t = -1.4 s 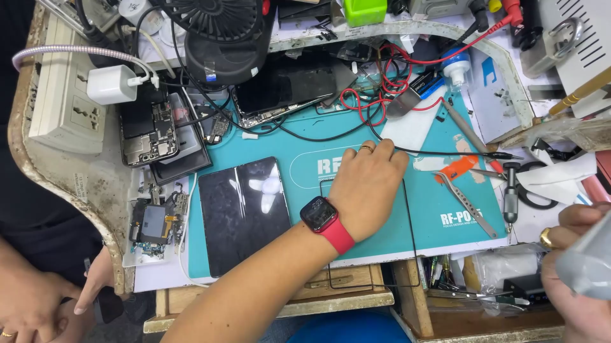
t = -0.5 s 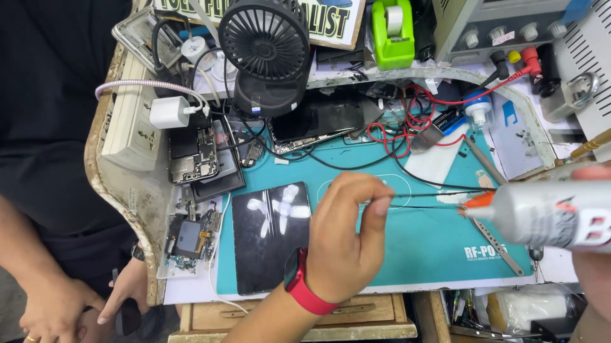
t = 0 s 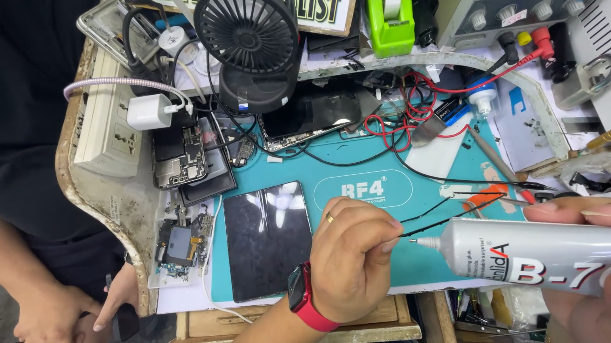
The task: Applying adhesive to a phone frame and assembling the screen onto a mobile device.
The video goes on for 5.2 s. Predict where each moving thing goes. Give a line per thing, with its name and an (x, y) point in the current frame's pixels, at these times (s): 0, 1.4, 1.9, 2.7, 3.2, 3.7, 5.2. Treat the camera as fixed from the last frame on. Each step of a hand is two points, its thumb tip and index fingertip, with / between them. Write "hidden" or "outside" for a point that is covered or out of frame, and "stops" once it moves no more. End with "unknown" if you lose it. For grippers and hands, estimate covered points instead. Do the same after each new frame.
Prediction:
thin black phone bezel frame: (441, 213) (443, 225) (447, 233) (445, 235) (443, 232) stops
silver B-7000 glue tube: (533, 253) hidden hidden (541, 259) (546, 257) (547, 256) (552, 256)
left hand: (381, 229)/(394, 232) (386, 238)/(398, 240) (387, 241)/(399, 240) (386, 237)/(396, 238) (381, 232)/(391, 235) (374, 229)/(385, 233) (368, 229)/(379, 230)

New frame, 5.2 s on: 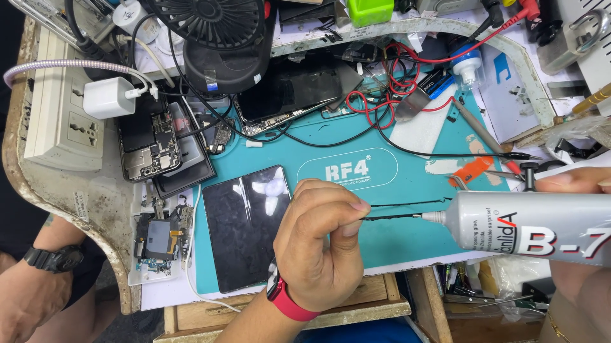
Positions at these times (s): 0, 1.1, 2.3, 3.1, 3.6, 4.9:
thin black phone bezel frame: (420, 209) (417, 205) (418, 202) (410, 200) (409, 201) (404, 196)
silver B-7000 glue tube: (537, 226) (548, 223) (565, 221) (572, 219) (581, 219) hidden
left hand: (347, 211)/(358, 212) (337, 210)/(345, 211) (332, 209)/(340, 206) (323, 206)/(328, 204) (320, 205)/(326, 203) (316, 204)/(319, 202)
right hand: (588, 205)/(589, 189) outside/(602, 188) outside/(597, 188) outside/(602, 192) outside/(606, 186) unknown

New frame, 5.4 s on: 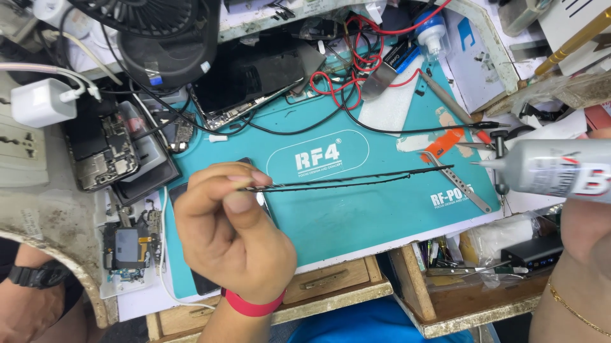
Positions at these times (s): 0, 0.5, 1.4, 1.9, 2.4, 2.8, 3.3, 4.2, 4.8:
thin black phone bezel frame: (346, 180) (312, 183) (321, 184) (319, 183) (318, 182) (317, 182) (315, 181) (313, 179) (311, 177)
silver B-7000 glue tube: hidden (546, 195) (540, 177) (533, 177) (529, 180) (525, 181) (525, 184) stops
left hand: (234, 194)/(240, 187) (202, 170)/(213, 171) (213, 171)/(222, 170) (212, 171)/(221, 170) (212, 171)/(220, 168) (211, 169)/(221, 170) (209, 169)/(218, 170) (207, 168)/(219, 174) (203, 168)/(216, 172)

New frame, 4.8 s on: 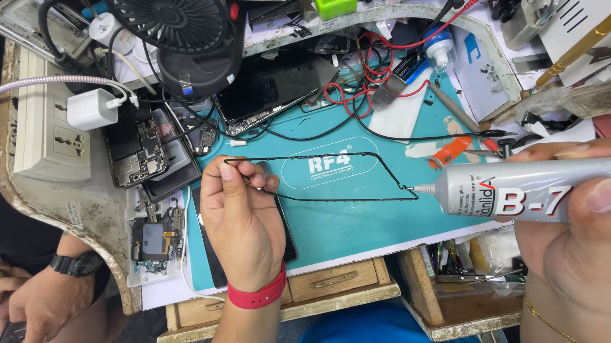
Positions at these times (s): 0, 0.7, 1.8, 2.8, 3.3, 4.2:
thin black phone bezel frame: (322, 177) (322, 176) (320, 175) (319, 174) (315, 170) (329, 154)
silver B-7000 glue tube: (525, 191) (524, 189) (524, 193) (524, 194) (525, 196) (440, 194)
left hand: (225, 166)/(236, 170) (224, 165)/(233, 166) (222, 167)/(232, 165) (221, 166)/(226, 163) (216, 166)/(220, 164) (215, 156)/(225, 156)
right hand: (600, 184)/(586, 153) (591, 185)/(568, 159) (575, 186)/(565, 162) (566, 189)/(564, 165) (559, 192)/(563, 161) (390, 183)/(408, 176)

